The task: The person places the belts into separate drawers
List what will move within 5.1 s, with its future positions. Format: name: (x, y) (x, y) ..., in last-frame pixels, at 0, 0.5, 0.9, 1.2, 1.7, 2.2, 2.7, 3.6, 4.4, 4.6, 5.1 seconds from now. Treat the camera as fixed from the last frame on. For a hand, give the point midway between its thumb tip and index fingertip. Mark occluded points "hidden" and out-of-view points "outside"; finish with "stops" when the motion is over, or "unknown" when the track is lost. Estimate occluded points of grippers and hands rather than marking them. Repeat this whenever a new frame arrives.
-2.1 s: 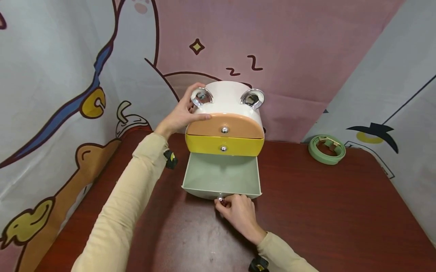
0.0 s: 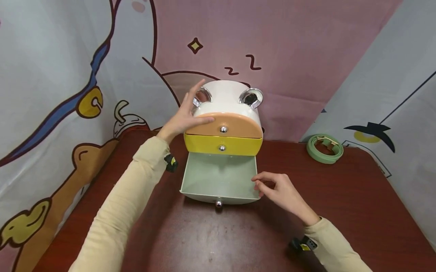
coiled green belt: (325, 149) (325, 149) (325, 149) (325, 149) (325, 149) (325, 148) (325, 149) (316, 154) (310, 158) (309, 158) (304, 160)
right hand: (259, 183) (274, 179) (290, 176) (304, 169) (327, 156) (340, 153) (344, 154) (336, 153) (331, 155) (329, 156) (325, 155)

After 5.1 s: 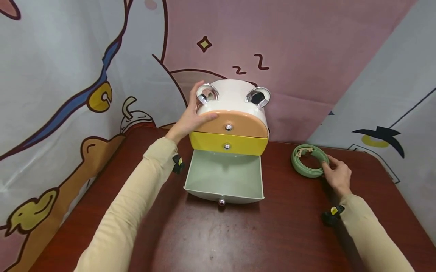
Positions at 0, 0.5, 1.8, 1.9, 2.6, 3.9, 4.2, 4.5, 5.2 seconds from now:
coiled green belt: (310, 161) (305, 162) (290, 167) (289, 166) (286, 167) (270, 173) (266, 174) (260, 175) (244, 176)
right hand: (332, 158) (326, 157) (310, 160) (310, 160) (306, 159) (290, 163) (285, 163) (279, 164) (263, 167)

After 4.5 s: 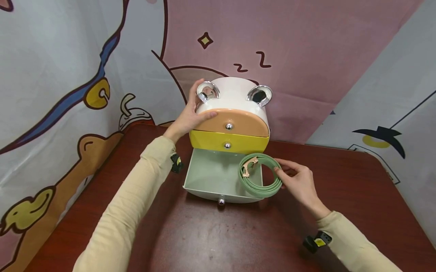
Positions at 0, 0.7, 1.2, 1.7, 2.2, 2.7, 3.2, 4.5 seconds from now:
coiled green belt: (260, 175) (243, 176) (235, 173) (227, 171) (227, 173) (228, 174) (230, 169) (232, 163)
right hand: (280, 164) (264, 166) (255, 165) (247, 163) (245, 163) (245, 165) (245, 166) (231, 193)

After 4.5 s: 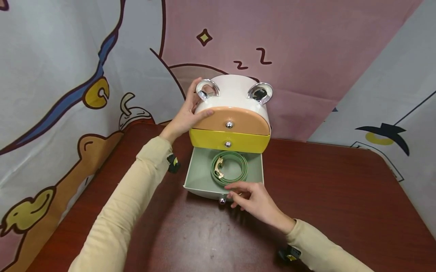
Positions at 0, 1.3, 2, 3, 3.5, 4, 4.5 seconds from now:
pale green drawer: (224, 177) (226, 176) (226, 174) (226, 166) (226, 163) (226, 158) (226, 156)
right hand: (231, 193) (227, 199) (229, 189) (228, 175) (228, 171) (228, 165) (229, 160)

